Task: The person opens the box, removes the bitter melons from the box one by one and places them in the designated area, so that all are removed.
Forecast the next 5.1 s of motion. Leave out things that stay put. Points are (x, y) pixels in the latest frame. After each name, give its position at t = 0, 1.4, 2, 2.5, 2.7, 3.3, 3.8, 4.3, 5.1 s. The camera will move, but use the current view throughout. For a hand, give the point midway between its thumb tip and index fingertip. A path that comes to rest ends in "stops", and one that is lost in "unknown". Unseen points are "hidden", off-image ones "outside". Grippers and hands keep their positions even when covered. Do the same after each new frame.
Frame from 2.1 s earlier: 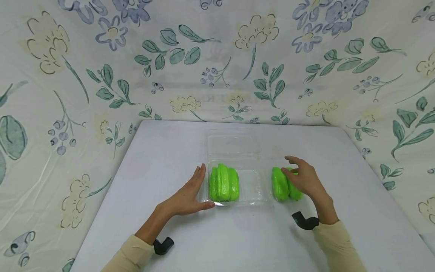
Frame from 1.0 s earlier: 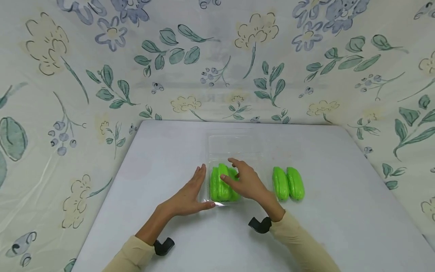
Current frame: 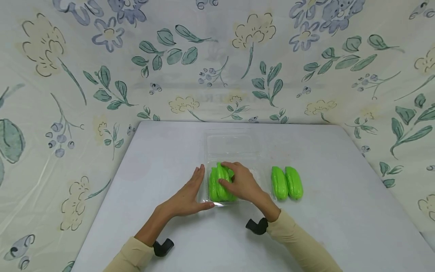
green bitter melon: (223, 180) (268, 167) (292, 169) (307, 175) (308, 177) (306, 183) stops
right hand: (216, 173) (263, 159) (289, 160) (304, 164) (306, 167) (303, 175) (305, 171) (297, 163) (265, 158)

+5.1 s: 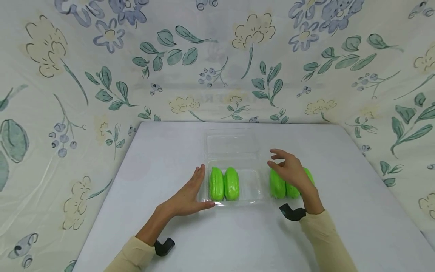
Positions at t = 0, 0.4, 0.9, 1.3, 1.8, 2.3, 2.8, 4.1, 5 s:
green bitter melon: (232, 184) (232, 184) (232, 184) (231, 184) (232, 183) (238, 179) (251, 172) (312, 172) (324, 181)
right hand: (265, 157) (248, 160) (232, 169) (224, 177) (224, 176) (231, 171) (245, 164) (307, 162) (319, 172)

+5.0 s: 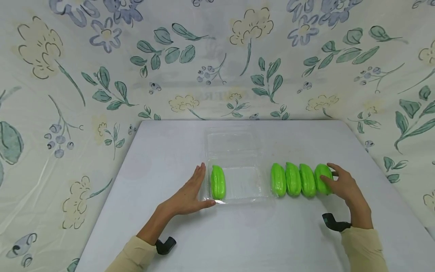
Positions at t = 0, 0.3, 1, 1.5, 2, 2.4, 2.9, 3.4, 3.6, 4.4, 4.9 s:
right hand: (321, 170) (321, 174) (323, 170) (310, 161) (287, 157) (268, 155) (247, 155) (228, 162) (223, 164) (212, 171) (209, 175)

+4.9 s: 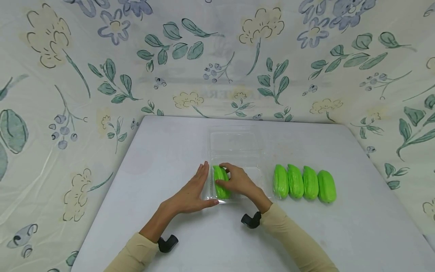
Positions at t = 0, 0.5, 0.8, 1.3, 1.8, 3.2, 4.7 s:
green bitter melon: (222, 182) (226, 180) (230, 177) (242, 172) (255, 169) (304, 167) (347, 183)
right hand: (213, 174) (217, 171) (222, 168) (234, 163) (248, 160) (301, 157) (348, 174)

